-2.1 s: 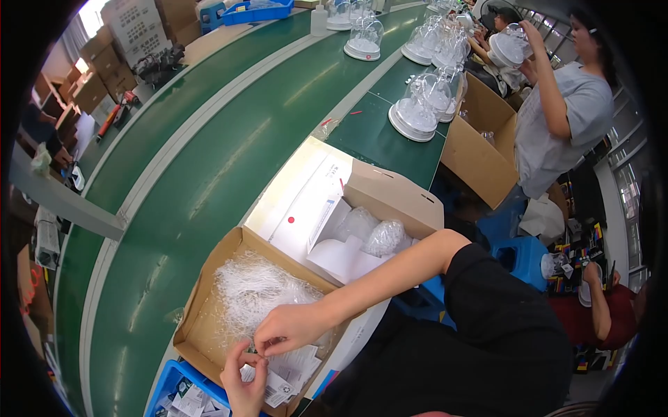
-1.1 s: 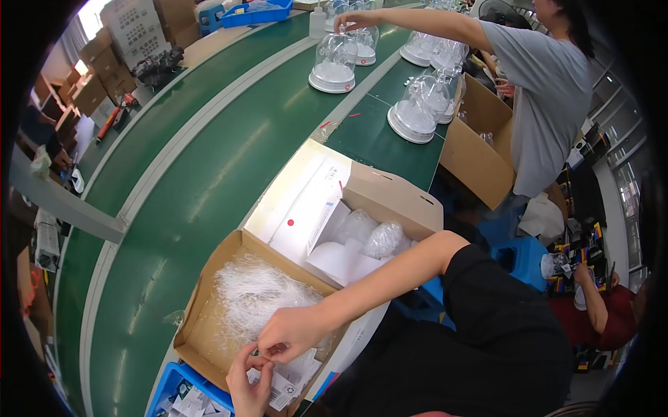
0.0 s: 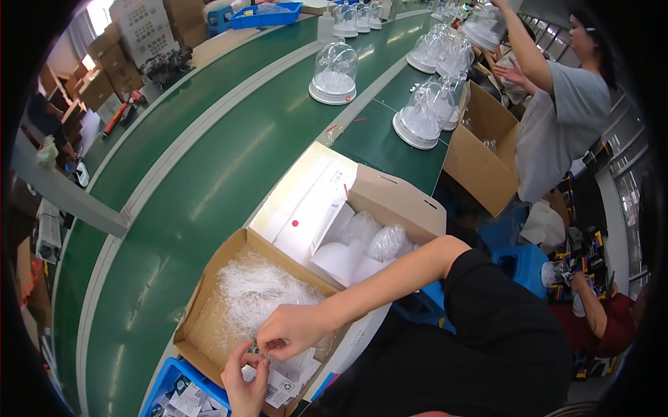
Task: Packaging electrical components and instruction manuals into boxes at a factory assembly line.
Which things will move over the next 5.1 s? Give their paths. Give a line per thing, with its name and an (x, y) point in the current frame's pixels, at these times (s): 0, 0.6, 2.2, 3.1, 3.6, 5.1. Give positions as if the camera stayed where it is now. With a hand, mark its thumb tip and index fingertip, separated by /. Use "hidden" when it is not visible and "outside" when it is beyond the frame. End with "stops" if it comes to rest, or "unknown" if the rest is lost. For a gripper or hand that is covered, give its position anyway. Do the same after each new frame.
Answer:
clear dome lamp with white base: (334, 74) (334, 74) (334, 74) (314, 95) (311, 100) (140, 138)
green and white hang tag: (269, 379) (248, 402) (325, 86) (315, 65) (311, 58) hidden
left hand: (263, 362)/(249, 342) (259, 347)/(247, 330) (313, 102)/(308, 87) (311, 53)/(312, 46) (308, 61)/(307, 50) (127, 110)/(120, 112)
right hand: (277, 355)/(274, 352) (270, 334)/(268, 331) (320, 76)/(316, 82) (323, 57)/(324, 61) (311, 64)/(319, 69) (345, 143)/(346, 139)

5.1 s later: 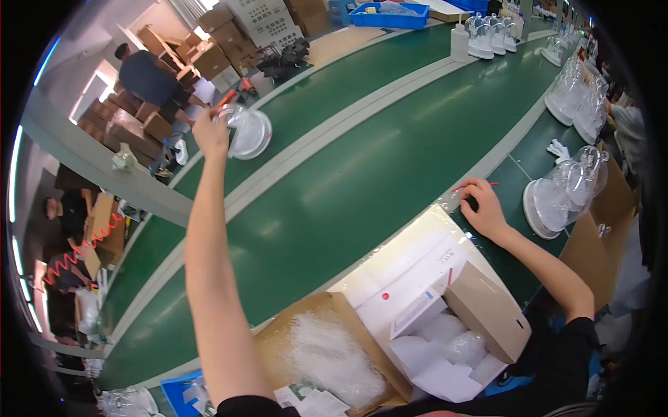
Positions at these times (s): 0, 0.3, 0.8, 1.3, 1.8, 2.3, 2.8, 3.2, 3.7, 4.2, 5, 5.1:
clear dome lamp with white base: (244, 131) (223, 146) (114, 287) stops
green and white hang tag: hidden hidden hidden hidden hidden hidden (101, 256) (101, 256) (101, 256) (115, 225) (110, 245) (110, 245)
left hand: (224, 112)/(217, 112) (207, 130)/(200, 119) (254, 185)/(244, 166) (274, 362)/(273, 349) (260, 390)/(256, 385) (274, 408)/(266, 400) (275, 410)/(266, 396) (259, 405)/(254, 397) (155, 257)/(133, 243) (132, 221)/(130, 219) (222, 387)/(222, 378) (232, 394)/(232, 385)
right hand: (465, 202)/(466, 198) (467, 203)/(468, 198) (463, 200)/(464, 196) (466, 187)/(467, 185) (378, 121)/(376, 114) (182, 140)/(187, 136) (160, 161)/(164, 166) (154, 142)/(155, 154) (150, 166)/(151, 161) (148, 165)/(153, 157) (165, 171)/(171, 158) (188, 191)/(188, 176)

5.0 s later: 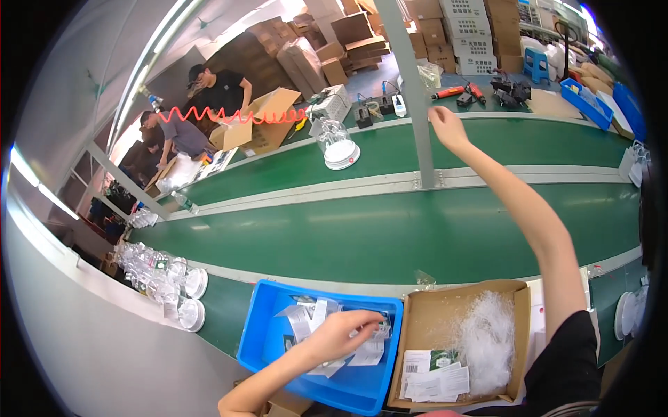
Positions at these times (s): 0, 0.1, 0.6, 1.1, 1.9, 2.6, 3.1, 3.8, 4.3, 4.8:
green and white hang tag: (430, 361) (430, 361) (430, 361) (430, 361) (423, 350) (434, 354) (427, 345) (438, 338) (437, 345) (437, 353)
left hand: (373, 324)/(379, 316) (381, 336)/(387, 327) (419, 333)/(422, 325) (370, 298)/(367, 298) (431, 379)/(431, 367) (420, 356)/(427, 350) (414, 334)/(429, 328) (429, 336)/(432, 324) (421, 343)/(419, 337) (433, 349)/(432, 342)
right hand: (429, 113)/(430, 107) (443, 144)/(443, 132) (502, 318)/(498, 306) (488, 332)/(488, 328) (488, 336)/(489, 332) (471, 338)/(467, 325) (472, 318)/(472, 315) (478, 315)/(475, 315) (463, 331)/(462, 325) (464, 339)/(463, 338)

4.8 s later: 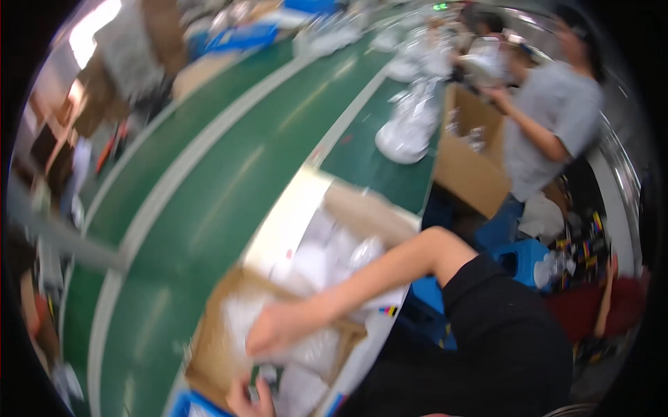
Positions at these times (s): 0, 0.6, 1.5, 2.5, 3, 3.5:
left hand: (260, 377)/(254, 373) (267, 374)/(257, 364) (265, 373)/(252, 356) (260, 378)/(239, 360) (253, 374)/(252, 363) (247, 365)/(240, 352)
right hand: (260, 354)/(261, 351) (258, 355)/(253, 351) (252, 339)/(250, 340) (255, 363)/(252, 358) stops

